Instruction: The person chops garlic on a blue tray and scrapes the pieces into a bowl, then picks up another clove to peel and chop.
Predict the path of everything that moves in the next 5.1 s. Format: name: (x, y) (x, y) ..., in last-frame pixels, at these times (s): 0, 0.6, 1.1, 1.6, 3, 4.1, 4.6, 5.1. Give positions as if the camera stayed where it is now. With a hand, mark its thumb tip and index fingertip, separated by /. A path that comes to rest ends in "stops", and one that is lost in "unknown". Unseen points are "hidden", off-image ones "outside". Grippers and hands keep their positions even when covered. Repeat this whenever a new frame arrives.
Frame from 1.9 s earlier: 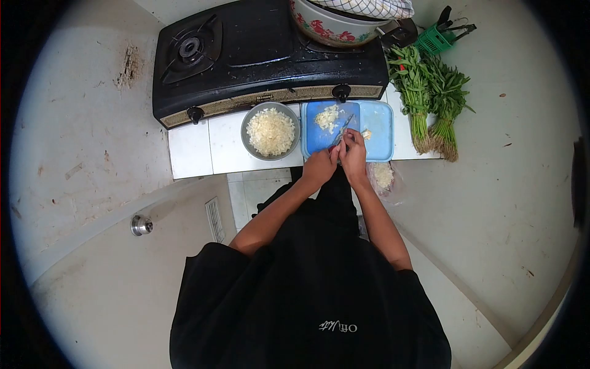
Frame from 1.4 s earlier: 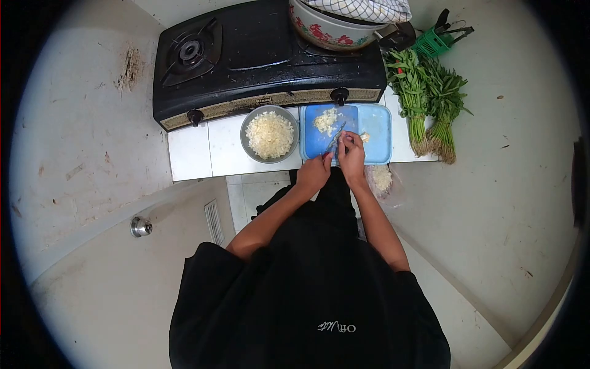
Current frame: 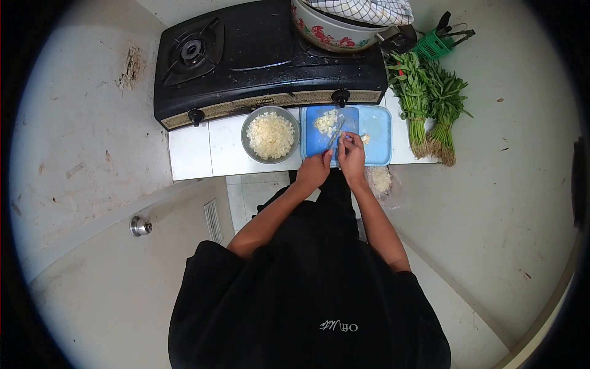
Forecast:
small kitchen knife: (334, 139) (336, 139) (335, 142) (337, 140) (334, 141) (321, 141) (314, 158) (318, 151)
left hand: (330, 152)/(322, 164) (332, 151)/(323, 162) (332, 154)/(323, 166) (333, 152)/(325, 163) (331, 150)/(323, 163) (317, 153)/(308, 165) (311, 166)/(302, 175) (310, 166)/(302, 174)
right hand: (341, 140)/(340, 136) (340, 141)/(340, 137) (342, 143)/(341, 138) (341, 143)/(340, 137) (341, 139)/(340, 138) (338, 138)/(338, 130) (309, 129)/(307, 125) (301, 127)/(296, 117)

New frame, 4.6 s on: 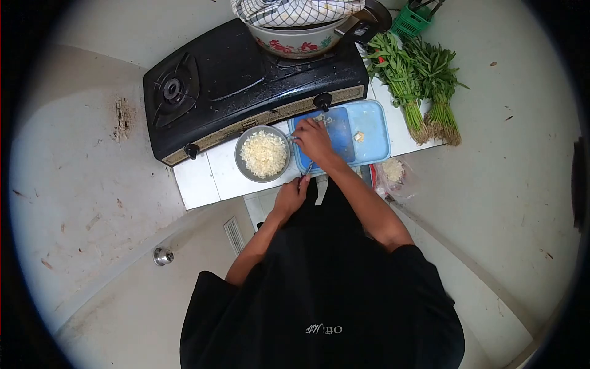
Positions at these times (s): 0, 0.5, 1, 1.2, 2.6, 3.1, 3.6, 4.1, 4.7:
small kitchen knife: (310, 167) (312, 160) (315, 152) hidden (319, 150) (322, 149) (323, 150) stops
left hand: (307, 177)/(301, 186) (306, 177)/(301, 185) (307, 177)/(302, 184) (307, 177)/(302, 185) (315, 166)/(312, 171) (318, 162)/(313, 172) (321, 160)/(316, 172) stops
right hand: (298, 140)/(296, 136) (291, 140)/(284, 130) (291, 143)/(284, 128) (291, 145)/(283, 129) (336, 140)/(338, 133) (336, 138)/(336, 131) (337, 136)/(335, 133) (338, 137)/(335, 134) (337, 144)/(335, 136)

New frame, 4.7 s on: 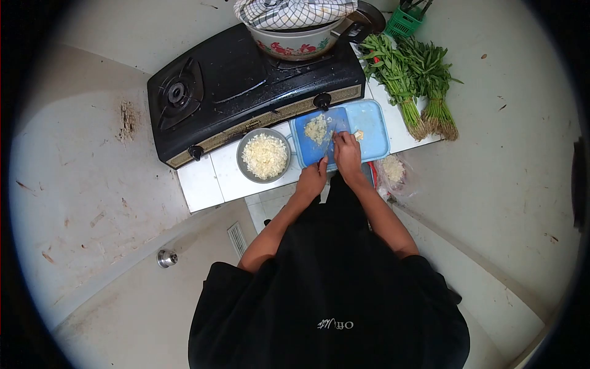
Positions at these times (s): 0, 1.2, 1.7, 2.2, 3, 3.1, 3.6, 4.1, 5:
peeled garlic clove: (359, 137) (359, 137) (359, 137) (359, 137) (357, 135) (354, 135) (335, 143) stops
left hand: (325, 159)/(320, 169) (328, 156)/(322, 168) (329, 157)/(325, 169) (321, 153)/(316, 164) (319, 167)/(312, 172) (316, 163)/(309, 168) (316, 163)/(311, 171) (319, 168)/(313, 179) (315, 165)/(308, 175)
right hand: (337, 142)/(335, 135) (337, 143)/(335, 137) (337, 143)/(336, 135) (331, 142)/(328, 135) (356, 138)/(357, 132) (352, 138)/(354, 133) (339, 148)/(339, 140) (336, 148)/(335, 141) (338, 148)/(333, 142)

